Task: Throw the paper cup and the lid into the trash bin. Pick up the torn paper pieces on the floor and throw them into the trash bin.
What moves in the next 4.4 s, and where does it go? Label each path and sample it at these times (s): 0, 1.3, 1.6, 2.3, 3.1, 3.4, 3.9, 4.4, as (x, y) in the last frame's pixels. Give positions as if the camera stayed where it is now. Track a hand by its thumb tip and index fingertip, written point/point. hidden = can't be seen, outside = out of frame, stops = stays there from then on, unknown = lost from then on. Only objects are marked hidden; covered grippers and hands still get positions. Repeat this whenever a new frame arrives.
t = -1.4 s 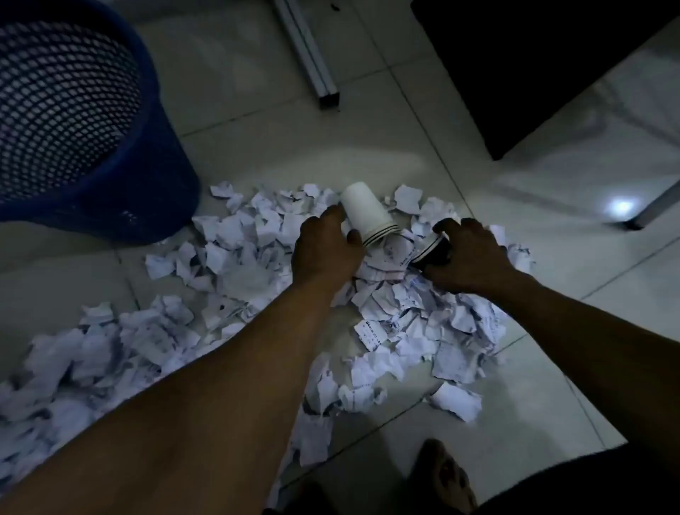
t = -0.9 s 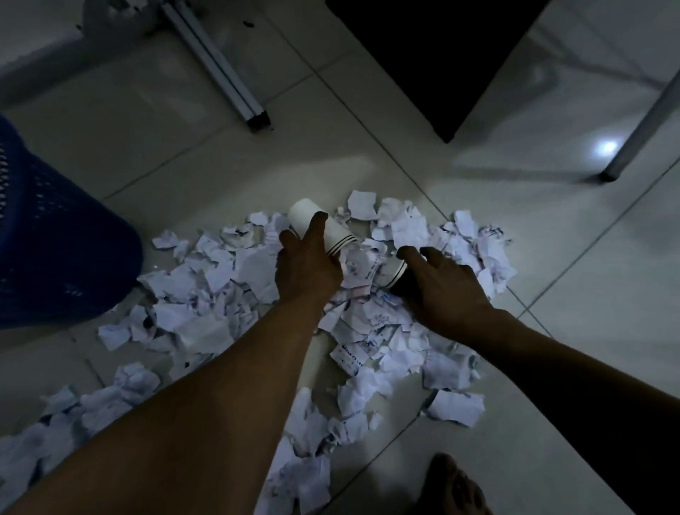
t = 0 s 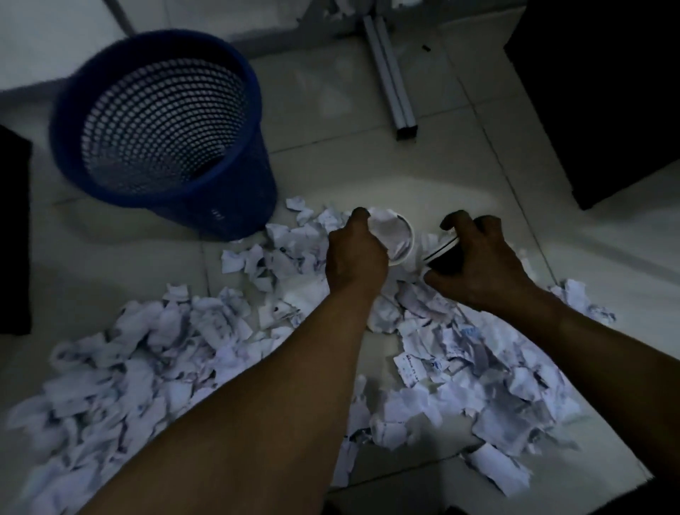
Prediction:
white paper cup stack: (385, 234) (273, 176) (220, 119) (55, 79) (109, 192) (109, 192) hidden hidden
black paper cup stack: (445, 255) (310, 256) (279, 207) (187, 148) (180, 171) (177, 178) hidden hidden
blue mesh trash bin: (170, 136) (165, 138) (177, 132) (183, 142) (187, 142) (264, 206) stops
left hand: (368, 239)/(367, 210) (220, 167)/(215, 180) (207, 211)/(168, 171) (203, 226)/(203, 208) (221, 216)/(203, 190) (246, 200)/(195, 157) (410, 287)/(407, 262) (447, 332)/(445, 308)
right hand: (426, 277)/(442, 227) (298, 247)/(287, 158) (256, 200)/(267, 81) (200, 144)/(70, 29) (202, 164)/(222, 125) (280, 179)/(295, 153) (440, 302)/(461, 287) (498, 385)/(544, 404)

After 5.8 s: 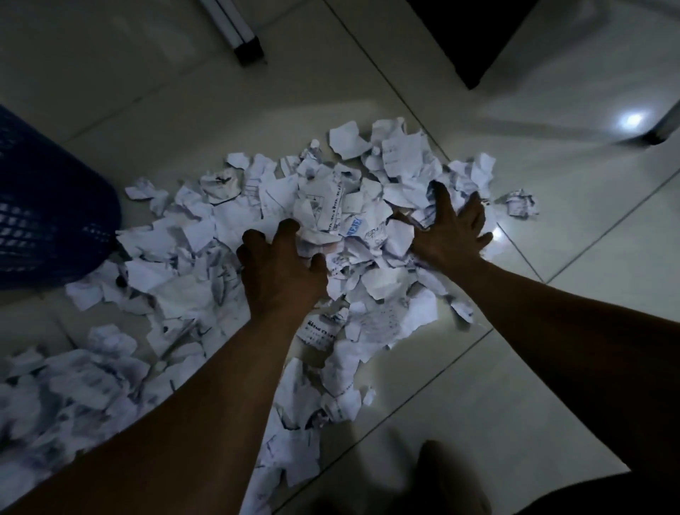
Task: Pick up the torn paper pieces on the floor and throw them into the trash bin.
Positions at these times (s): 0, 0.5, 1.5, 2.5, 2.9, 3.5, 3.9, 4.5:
handful of torn paper with blue print: hidden hidden hidden (322, 212) (234, 223) (31, 310) outside outside
handful of torn paper with red mark: hidden hidden hidden (286, 250) (201, 264) (38, 350) outside outside
left hand: (318, 254)/(294, 223) (337, 259)/(284, 204) (322, 274)/(270, 213) (271, 267)/(268, 246) (199, 280)/(199, 275) (34, 365)/(39, 347) outside outside
right hand: (396, 212)/(438, 182) (421, 198)/(445, 171) (335, 254)/(355, 218) (338, 206)/(338, 202) (243, 210)/(256, 217) (5, 285)/(31, 288) outside outside

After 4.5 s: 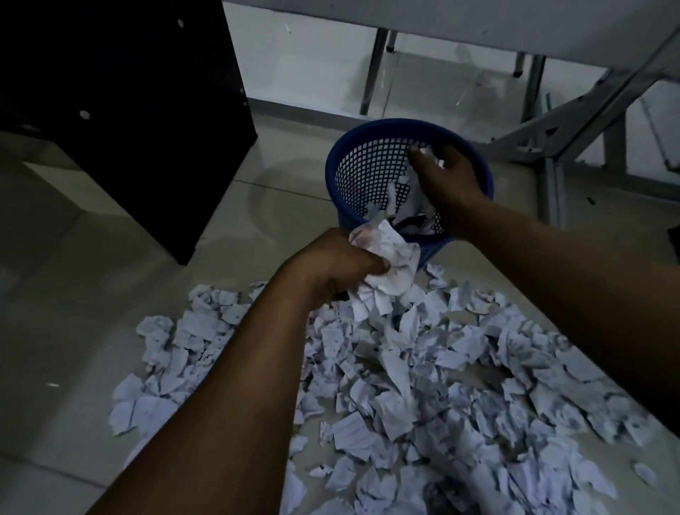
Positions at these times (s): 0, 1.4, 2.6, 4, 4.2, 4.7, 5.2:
handful of torn paper: hidden hidden hidden hidden (453, 358) (484, 364) (473, 340)
left hand: (390, 269)/(379, 258) (458, 179)/(448, 164) (441, 365)/(433, 346) (423, 395)/(406, 329) (436, 398)/(411, 316) (438, 367)/(426, 335) (425, 341)/(415, 327)
right hand: (410, 144)/(419, 147) (501, 178)/(496, 185) (557, 362)/(581, 364) (439, 378)/(452, 348) (450, 368)/(460, 351) (483, 363)/(490, 358) (479, 335)/(482, 343)

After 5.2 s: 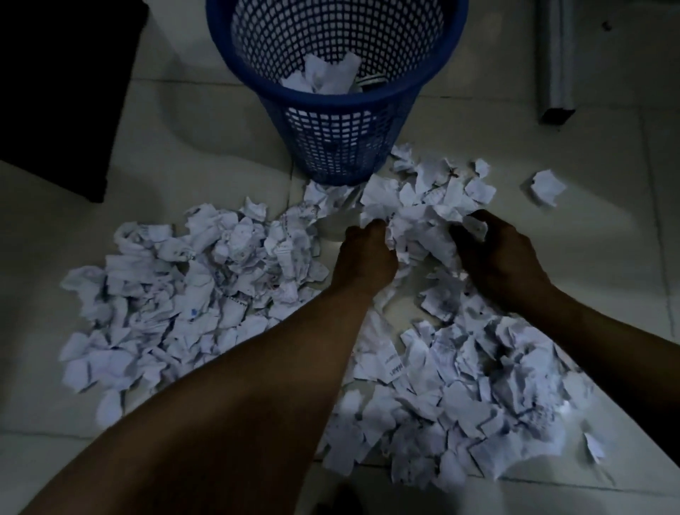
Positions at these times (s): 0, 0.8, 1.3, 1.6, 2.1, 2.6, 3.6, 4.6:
blue mesh trash bin: (337, 74) (337, 74) (337, 74) (337, 74) (337, 74) (342, 38) (315, 198) (315, 198)
handful of torn paper: (448, 231) (380, 61) outside outside (334, 66) hidden hidden hidden
handful of torn paper: (382, 218) (324, 189) (317, 166) (311, 156) (296, 117) (245, 55) (332, 118) hidden
left hand: (393, 242)/(383, 228) (323, 187)/(316, 182) (325, 162)/(309, 154) (311, 137)/(305, 143) (299, 100)/(293, 102) (228, 9)/(237, 25) (398, 108)/(345, 79) (559, 269)/(549, 247)
right hand: (454, 224)/(459, 233) (371, 56)/(364, 73) outside outside outside (332, 104)/(360, 118) (461, 128)/(456, 122) (571, 294)/(606, 294)

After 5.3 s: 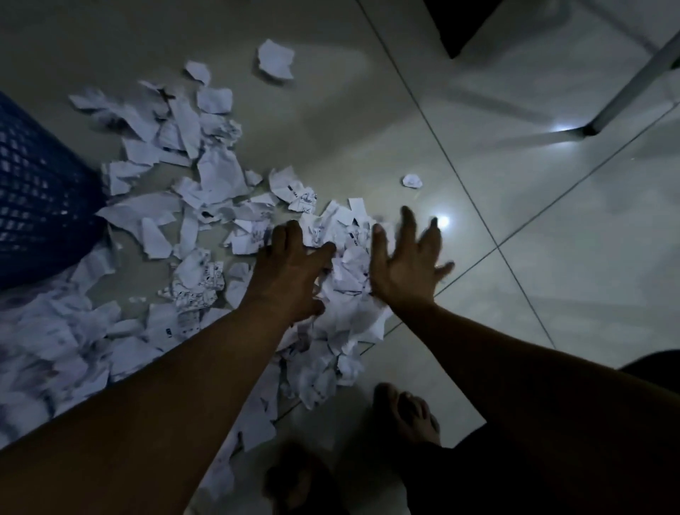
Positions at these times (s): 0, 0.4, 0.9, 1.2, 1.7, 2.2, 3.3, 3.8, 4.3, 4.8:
left hand: (326, 307)/(331, 241) (273, 273)/(264, 232) (198, 275)/(188, 251) (156, 309)/(139, 292) (9, 414)/(9, 421) outside unknown
right hand: (378, 230)/(405, 210) (287, 267)/(323, 209) (276, 375)/(243, 321) (225, 348)/(202, 286) (194, 374)/(157, 343) (208, 452)/(153, 463) unknown

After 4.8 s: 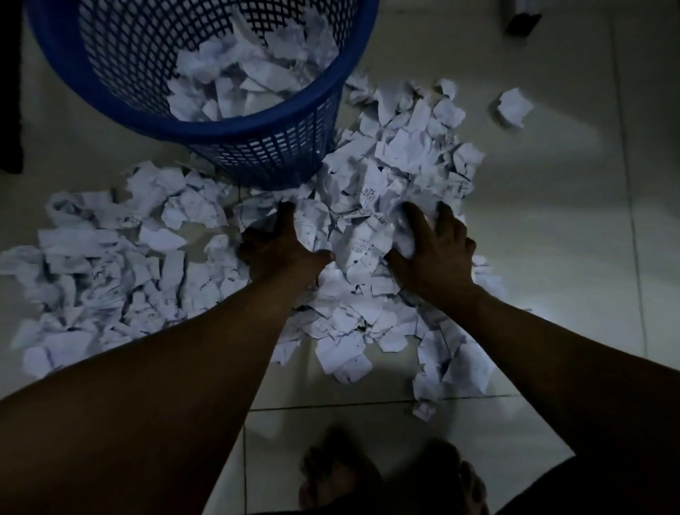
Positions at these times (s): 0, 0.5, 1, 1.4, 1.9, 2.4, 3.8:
handful of torn paper: (404, 228) (391, 223) (415, 165) (417, 91) outside (189, 35) (247, 34)
small handful of torn paper: (308, 225) (310, 223) (298, 214) (252, 212) (211, 198) (81, 161) hidden
left hand: (332, 250)/(283, 199) (305, 234)/(287, 200) (293, 237)/(277, 201) (258, 227)/(240, 203) (216, 216)/(209, 194) (97, 179)/(91, 159) outside
right hand: (386, 248)/(409, 207) (398, 216)/(402, 213) (419, 146)/(418, 162) (420, 40)/(420, 64) outside outside outside

